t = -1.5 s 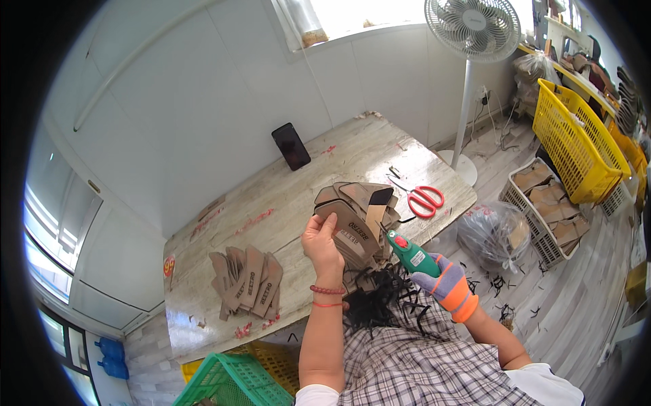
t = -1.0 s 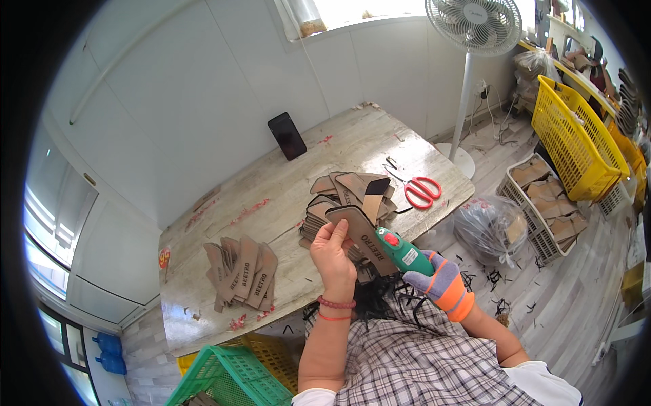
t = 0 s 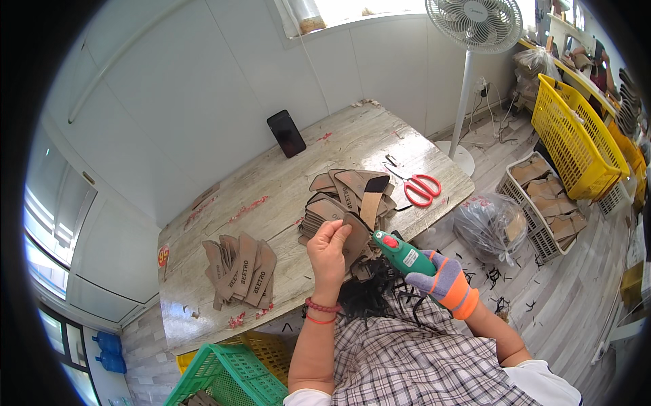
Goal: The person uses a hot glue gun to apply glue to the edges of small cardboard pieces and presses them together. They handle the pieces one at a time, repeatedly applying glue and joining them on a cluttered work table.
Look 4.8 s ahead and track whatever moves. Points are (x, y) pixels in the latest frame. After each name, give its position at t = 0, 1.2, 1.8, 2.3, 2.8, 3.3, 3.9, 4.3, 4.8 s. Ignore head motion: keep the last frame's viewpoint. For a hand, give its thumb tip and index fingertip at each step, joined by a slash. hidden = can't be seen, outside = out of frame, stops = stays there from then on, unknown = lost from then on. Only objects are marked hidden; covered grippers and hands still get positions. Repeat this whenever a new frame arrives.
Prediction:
green electric cutting tool: (405, 255) (404, 259) (405, 258) (410, 270) (401, 283) (400, 283) (396, 281) (394, 277) (406, 269)
tan BEETRO piece: (355, 239) (346, 247) (302, 227) (325, 242) (313, 249) (314, 246) (319, 251) (272, 262) (253, 273)
left hand: (347, 226)/(349, 224) (350, 241)/(348, 236) (276, 247)/(279, 246) (345, 266)/(344, 256) (337, 261)/(337, 259) (340, 261)/(338, 259) (347, 266)/(346, 265) (293, 260)/(291, 255) (333, 213)/(309, 199)
right hand: (405, 280)/(411, 258) (407, 285)/(412, 261) (406, 280)/(411, 262) (410, 294)/(417, 274) (405, 308)/(413, 284) (404, 309)/(412, 285) (400, 305)/(408, 285) (397, 300)/(403, 280) (407, 291)/(414, 273)

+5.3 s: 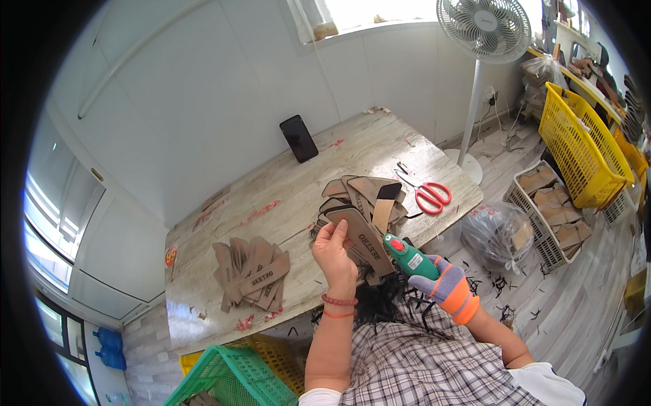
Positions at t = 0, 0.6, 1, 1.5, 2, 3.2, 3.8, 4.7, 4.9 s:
green electric cutting tool: (411, 258) (414, 260) (414, 262) (412, 263) (416, 257) (413, 274) (412, 272) (415, 258) (411, 259)
tan BEETRO piece: (363, 240) (377, 252) (367, 258) (367, 252) (354, 236) (334, 252) (307, 253) (249, 268) (249, 268)
tan BEETRO piece: hidden (343, 223) (343, 223) (343, 223) (343, 223) (343, 223) (343, 223) (355, 228) (361, 238)
left hand: (342, 221)/(340, 222) (360, 235)/(358, 238) (357, 240)/(358, 236) (362, 243)/(363, 240) (356, 238)/(351, 237) (363, 258)/(360, 251) (334, 255)/(330, 252) (335, 222)/(331, 222) (339, 225)/(336, 227)
right hand: (411, 281)/(419, 262) (413, 283)/(419, 265) (414, 286)/(420, 266) (413, 288)/(419, 267) (416, 281)/(421, 262) (413, 301)/(422, 277) (413, 297)/(419, 273) (413, 280)/(422, 262) (409, 282)/(419, 262)

